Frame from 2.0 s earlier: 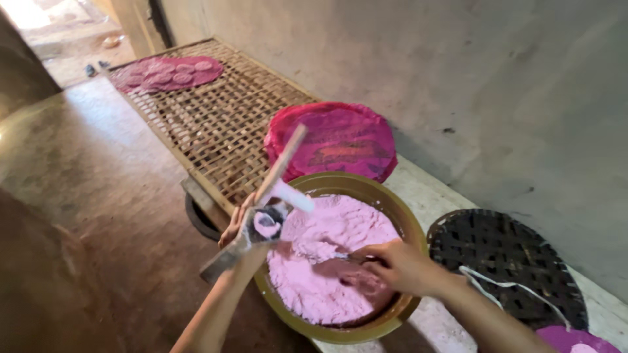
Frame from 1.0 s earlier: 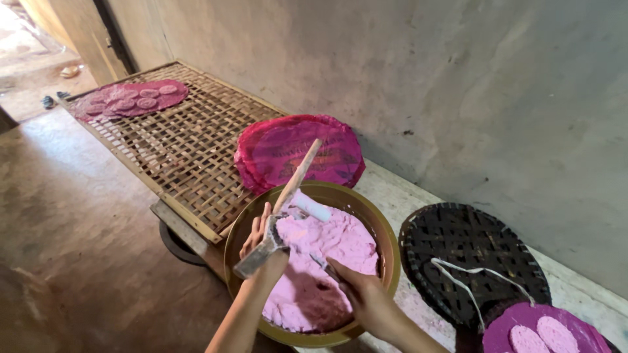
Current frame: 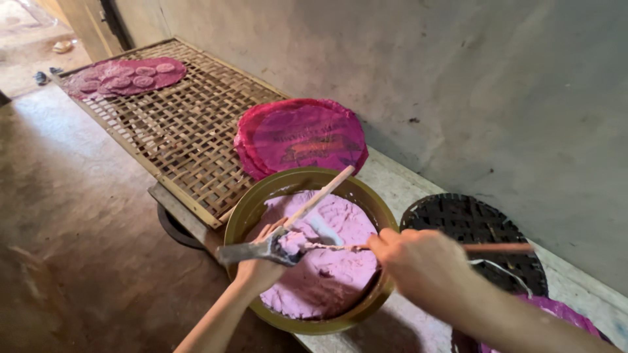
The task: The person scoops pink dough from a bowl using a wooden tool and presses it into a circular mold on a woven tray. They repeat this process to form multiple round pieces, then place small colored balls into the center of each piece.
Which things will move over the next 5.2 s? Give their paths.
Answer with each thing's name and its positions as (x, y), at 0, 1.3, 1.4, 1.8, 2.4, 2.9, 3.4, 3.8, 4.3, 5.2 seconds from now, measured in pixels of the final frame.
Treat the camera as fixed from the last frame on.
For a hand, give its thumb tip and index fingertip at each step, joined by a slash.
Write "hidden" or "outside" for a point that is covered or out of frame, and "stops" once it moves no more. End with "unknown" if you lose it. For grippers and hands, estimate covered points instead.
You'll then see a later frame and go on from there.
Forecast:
wooden dough press with brass nozzle: (285, 245) (272, 196) (270, 204) (276, 217) (317, 237) outside outside outside outside outside
wooden spatula: (412, 248) (350, 255) (370, 224) (368, 229) (345, 266) stops
magenta liner sheet with dough rounds: (549, 329) (549, 329) (549, 329) (549, 329) (549, 329) (549, 329) (549, 329) (549, 329) outside outside
left hand: (304, 254)/(297, 231) (280, 218)/(271, 200) (282, 224)/(282, 210) (282, 242)/(288, 229) (321, 271)/(334, 267) outside outside outside (466, 351)/(473, 316) outside
right hand: (380, 261)/(373, 255) (347, 258)/(337, 238) (365, 235)/(359, 218) (370, 237)/(361, 218) (391, 233)/(396, 195) outside outside outside outside outside

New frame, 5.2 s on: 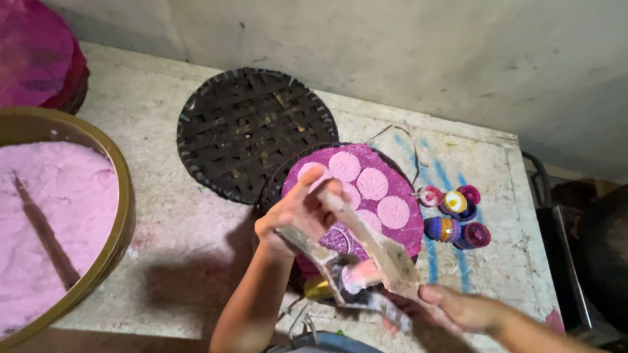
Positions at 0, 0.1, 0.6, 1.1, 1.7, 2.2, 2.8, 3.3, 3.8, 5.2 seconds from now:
wooden dough press with brass nozzle: (361, 275) (369, 266) (365, 241) (343, 238) (349, 227) (353, 225) (273, 197) (216, 144) stops
thin white ring mold: (334, 243) (334, 243) (334, 243) (334, 243) (334, 243) (334, 243) (334, 243) (334, 243) (334, 243) (235, 261)
small translucent pink cup: hidden hidden hidden hidden hidden hidden (364, 226) hidden hidden (308, 260)
small orange cup: (446, 229) (446, 229) (446, 229) (446, 229) (446, 229) (446, 229) (446, 229) (446, 229) (442, 226) (312, 259)
small purple cup: (437, 228) (437, 228) (437, 228) (437, 228) (437, 228) (437, 228) (437, 228) (437, 228) (434, 223) (318, 260)
left hand: (278, 211)/(322, 173) (286, 213)/(315, 183) (291, 192)/(300, 179) (263, 187)/(277, 182) (280, 165)/(292, 168) (285, 173)/(298, 172) (153, 135)/(187, 133) (127, 178)/(143, 144) (172, 205)/(165, 195) (245, 276)/(221, 222)
right hand: (422, 285)/(376, 303) (425, 278)/(387, 296) (410, 241)/(386, 270) (375, 248)/(378, 286) (377, 242)/(379, 266) (382, 241)/(386, 271) (383, 217)/(347, 200) (466, 229)/(472, 222) (423, 226)/(434, 221) (318, 278)/(318, 240)

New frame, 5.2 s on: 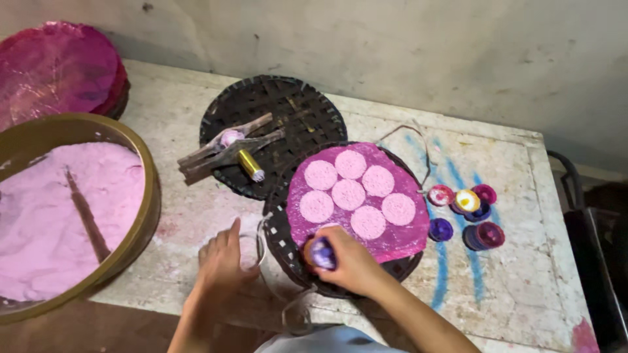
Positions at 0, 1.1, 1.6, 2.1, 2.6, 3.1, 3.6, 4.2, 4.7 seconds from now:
black woven tray with string handles: (346, 220) (346, 220) (346, 220) (388, 228) outside (505, 333) stops
magenta liner sheet with dough rounds: (357, 204) (357, 204) (357, 204) (403, 220) outside (527, 332) (531, 335) stops
small translucent pink cup: (312, 253) (327, 146) (327, 146) (391, 134) (549, 292) (546, 265) stops
small orange cup: (317, 253) (299, 252) (296, 251) (318, 253) (429, 320) (445, 301) (450, 302) (469, 260) (473, 259)
small purple cup: (323, 254) (426, 212) (407, 236) (454, 278) outside outside outside stops
small dark magenta cup: (490, 235) (490, 235) (490, 235) (490, 235) (490, 235) (490, 235) (490, 235) (521, 298) outside
left hand: (256, 267)/(235, 217) (294, 271)/(290, 218) (280, 233)/(263, 207) (302, 225)/(304, 195) (425, 290)/(440, 277) (439, 270)/(442, 248) (446, 315)/(464, 282) (469, 276)/(484, 239) (439, 254)/(442, 222)
right hand: (322, 271)/(322, 234) (400, 219)/(429, 196) (432, 248)/(435, 245) (445, 314)/(466, 297) outside outside (504, 245)/(526, 234) (505, 301)/(536, 277) outside

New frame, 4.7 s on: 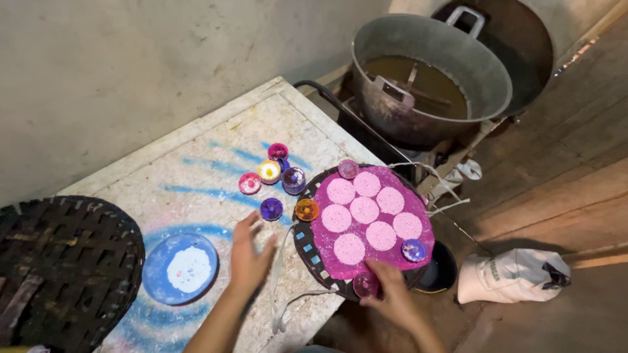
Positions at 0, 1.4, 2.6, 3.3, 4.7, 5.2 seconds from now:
wooden dough press with brass nozzle: (12, 319) (12, 319) (12, 319) (38, 261) hidden hidden
black woven tray: (54, 279) (54, 279) (54, 279) (5, 305) (186, 311) (186, 311)
left hand: (275, 236)/(256, 211) (201, 303)/(175, 287) outside outside outside outside
right hand: (370, 292)/(375, 256) (382, 265)/(378, 256) outside (13, 330)/outside unknown

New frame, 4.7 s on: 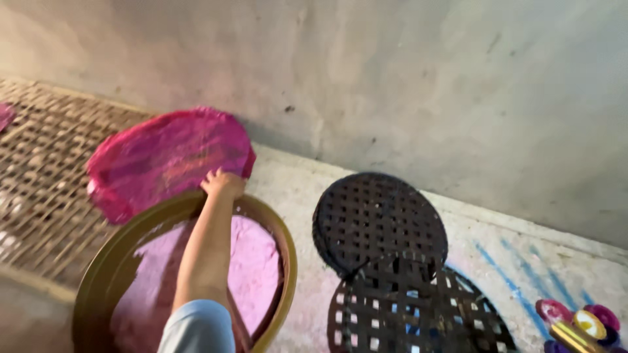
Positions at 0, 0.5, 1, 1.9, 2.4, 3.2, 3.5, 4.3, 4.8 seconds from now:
wooden dough press with brass nozzle: hidden hidden hidden outside outside outside outside (416, 348) (384, 336)
black woven tray: (417, 324) (417, 324) (417, 324) (417, 324) (423, 340) outside stops
magenta liner sheet: (172, 160) (172, 158) (256, 166) (422, 343) (434, 340) (442, 347) stops
left hand: (252, 177)/(235, 163) (223, 162)/(209, 154) (303, 152)/(314, 140) (356, 318)/(339, 294) outside outside/(312, 351) (306, 347)/(299, 340) (329, 286)/(363, 279) (310, 289)/(326, 290)

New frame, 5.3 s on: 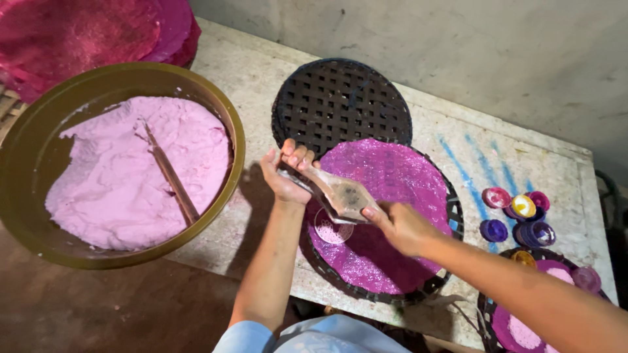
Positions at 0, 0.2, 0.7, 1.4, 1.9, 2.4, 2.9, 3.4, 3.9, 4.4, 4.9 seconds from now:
wooden dough press with brass nozzle: (341, 199) (332, 204) (342, 199) (436, 199) (471, 210) (427, 318) (210, 240) (17, 171) outside outside outside
wooden spatula: (172, 175) (172, 175) (172, 175) (172, 175) (172, 175) (172, 175) (172, 175) (172, 174) (158, 119) (149, 165) (150, 110)
thin white ring mold: (334, 226) (334, 226) (334, 226) (335, 224) (351, 176) (348, 170) stops
left hand: (270, 145)/(285, 152) (261, 151)/(277, 157) (274, 147)/(289, 153) (336, 250)/(329, 195) (371, 205)/(370, 145) (390, 330)/(416, 295) (216, 282)/(232, 271) (61, 184)/(46, 173) (33, 182)/outside (29, 185)/(27, 180) (17, 145)/outside
right hand: (366, 209)/(370, 215) (360, 214)/(362, 227) (371, 207)/(378, 224) (469, 249)/(422, 239) (474, 259)/(445, 249) (484, 345)/(480, 303) (397, 232)/(385, 222) (161, 169)/(180, 155) (153, 124)/(147, 114) (147, 165)/(126, 151) (159, 122)/(148, 119)

